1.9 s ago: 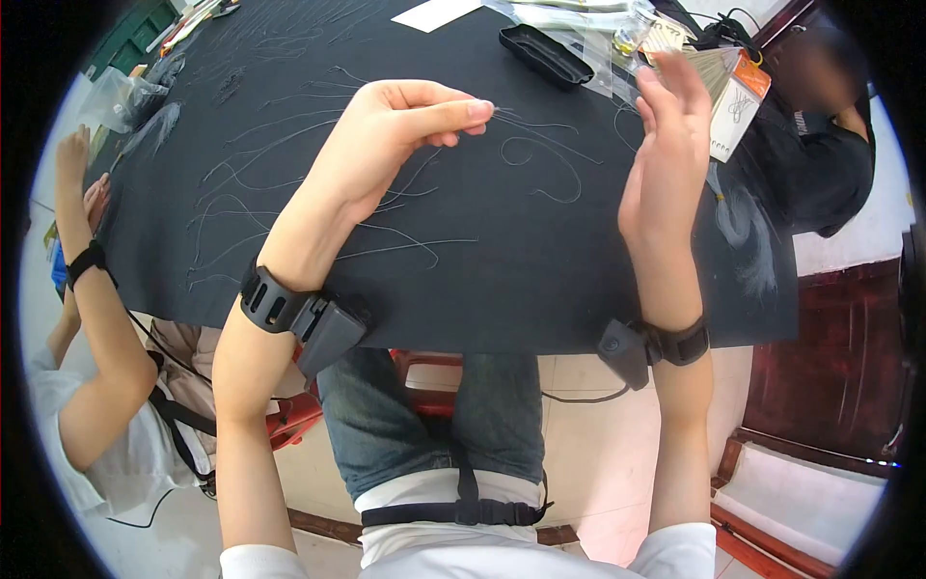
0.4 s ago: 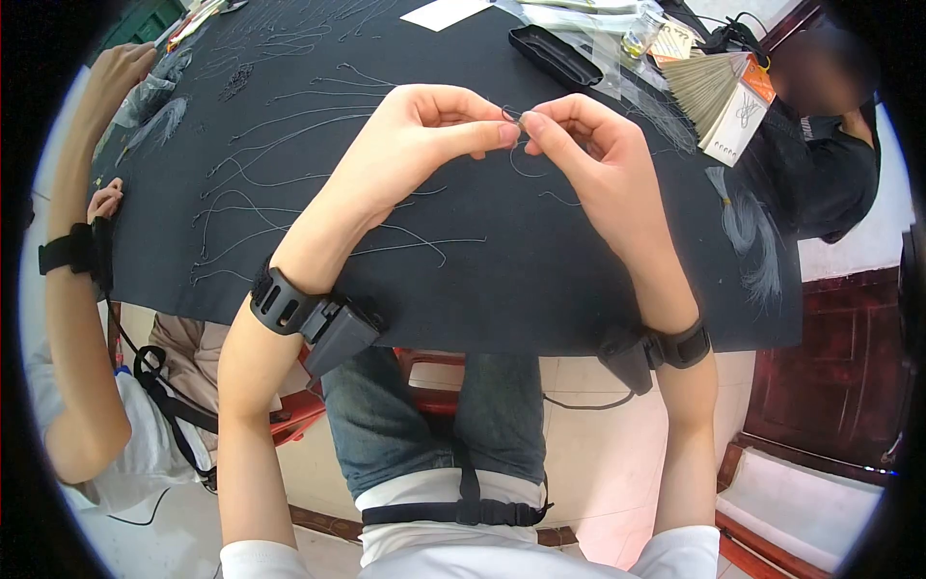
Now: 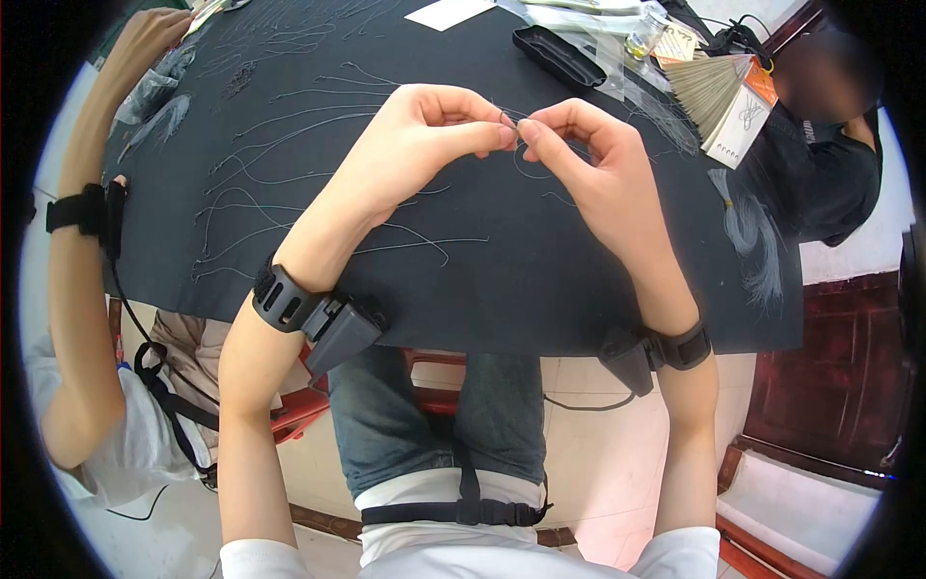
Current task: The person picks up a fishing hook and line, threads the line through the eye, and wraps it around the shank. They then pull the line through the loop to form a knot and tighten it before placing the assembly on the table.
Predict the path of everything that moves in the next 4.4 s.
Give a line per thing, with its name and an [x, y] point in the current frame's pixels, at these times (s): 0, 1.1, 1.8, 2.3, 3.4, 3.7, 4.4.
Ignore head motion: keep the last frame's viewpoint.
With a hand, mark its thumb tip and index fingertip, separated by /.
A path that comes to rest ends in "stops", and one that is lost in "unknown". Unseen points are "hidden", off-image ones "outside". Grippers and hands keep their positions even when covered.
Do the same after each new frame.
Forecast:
thin gray fishing line: [517, 159] [512, 154] [514, 153] [517, 163] [524, 175] [533, 183] [534, 181]

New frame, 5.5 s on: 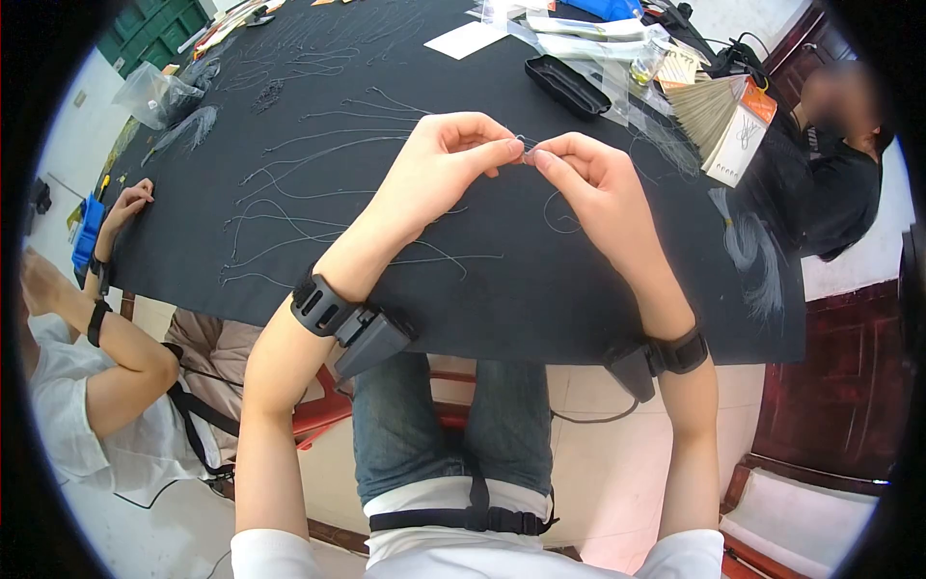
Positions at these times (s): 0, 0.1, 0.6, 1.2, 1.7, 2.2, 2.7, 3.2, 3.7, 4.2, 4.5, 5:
thin gray fishing line: [547, 203] [546, 203] [545, 205] [545, 207] [545, 207] [545, 205] [547, 203] [546, 204] [547, 198] [540, 167] [555, 213] [553, 213]
small dark fishing hook: [524, 145] [523, 144] [525, 151] [525, 153] [527, 153] [529, 150] [529, 145] [517, 148] [509, 146] [506, 140] [521, 162] [520, 168]
left hand: [519, 146]/[521, 152] [519, 147]/[522, 153] [520, 151]/[521, 157] [519, 154]/[520, 161] [520, 155]/[521, 159] [524, 155]/[524, 155] [523, 154]/[525, 152] [509, 151]/[514, 150] [501, 145]/[508, 149] [500, 145]/[504, 151] [511, 164]/[511, 164] [510, 168]/[510, 167]

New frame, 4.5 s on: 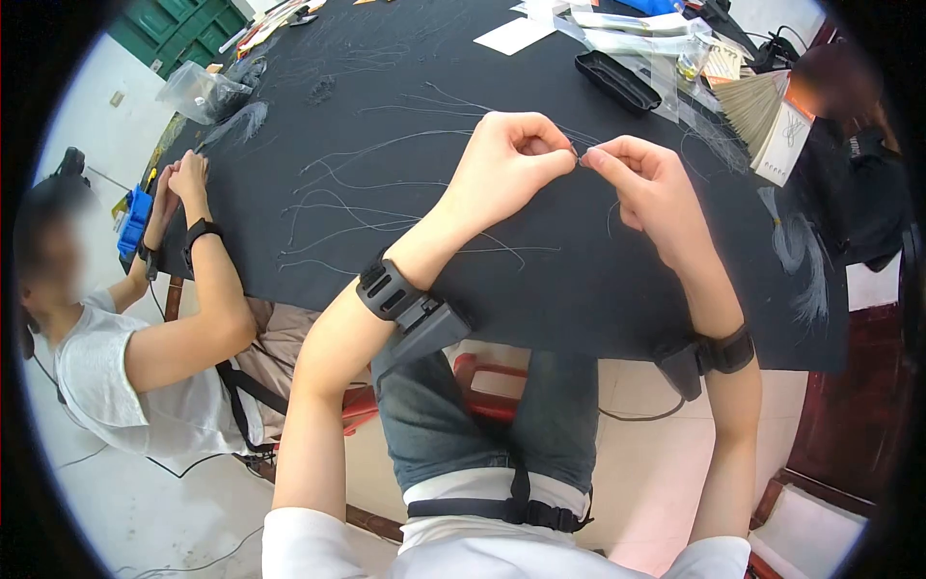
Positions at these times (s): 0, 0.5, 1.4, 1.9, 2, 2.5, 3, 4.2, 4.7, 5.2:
thin gray fishing line: [611, 207] [609, 207] [609, 207] [611, 208] [611, 210] [612, 212] [615, 210] [616, 208] [649, 223] [669, 207]
small dark fishing hook: [577, 156] [576, 162] [578, 156] [579, 163] [579, 166] [578, 171] [585, 155] [585, 150] stops
left hand: [567, 158]/[567, 158] [567, 162]/[566, 160] [566, 160]/[569, 148] [570, 165]/[571, 156] [570, 168]/[572, 161] [567, 172]/[568, 165] [574, 158]/[580, 149] [577, 156]/[578, 156] [573, 152]/[580, 147] [572, 148]/[582, 145]
right hand: [595, 153]/[587, 166] [585, 162]/[581, 170] [590, 158]/[580, 168] [591, 162]/[583, 170] [590, 165]/[582, 173] [589, 171]/[584, 180] [600, 160]/[589, 171] [628, 124]/[624, 160] [637, 123]/[656, 165] [674, 114]/[676, 99]

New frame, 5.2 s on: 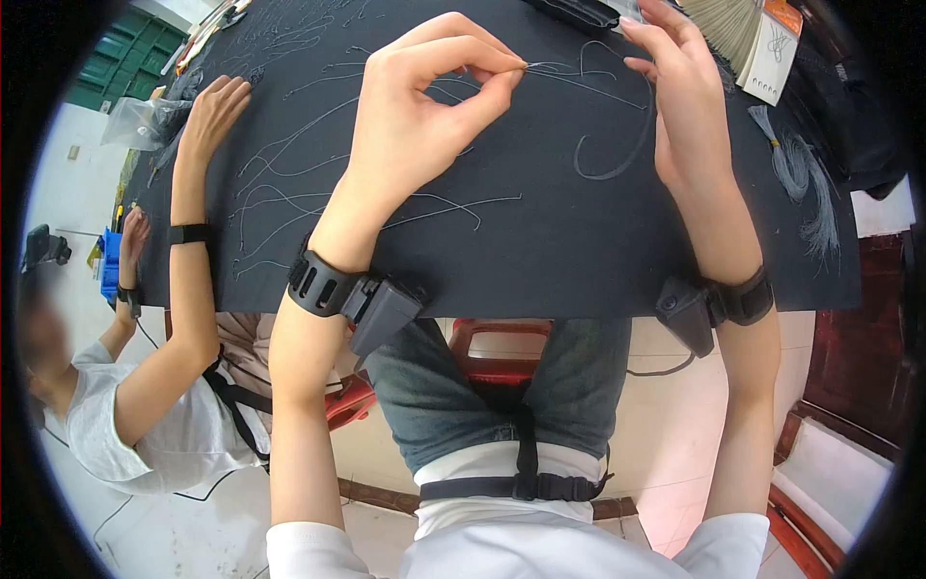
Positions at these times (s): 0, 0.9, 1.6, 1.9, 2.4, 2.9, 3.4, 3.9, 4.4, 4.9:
thin gray fishing line: [645, 130] [592, 152] [593, 150] [591, 150] [591, 149] [591, 151] [590, 149] stops
small dark fishing hook: [525, 67] [529, 77] [536, 80] [533, 86] [536, 86] [530, 88] [523, 73] [532, 65] stops
left hand: [506, 76]/[519, 69] [509, 86]/[517, 79] [517, 89]/[519, 77] [521, 93]/[519, 82] [519, 93]/[520, 81] [520, 97]/[515, 88] [507, 82]/[506, 73] [517, 76]/[514, 65] [513, 78]/[509, 67] [510, 75]/[513, 59]
right hand: [634, 19]/[635, 5] [546, 76]/[539, 79] [549, 84]/[543, 88] [547, 88]/[541, 93] [550, 84]/[544, 92] [545, 92]/[538, 101] [553, 66]/[543, 74] [544, 69]/[537, 70] stops

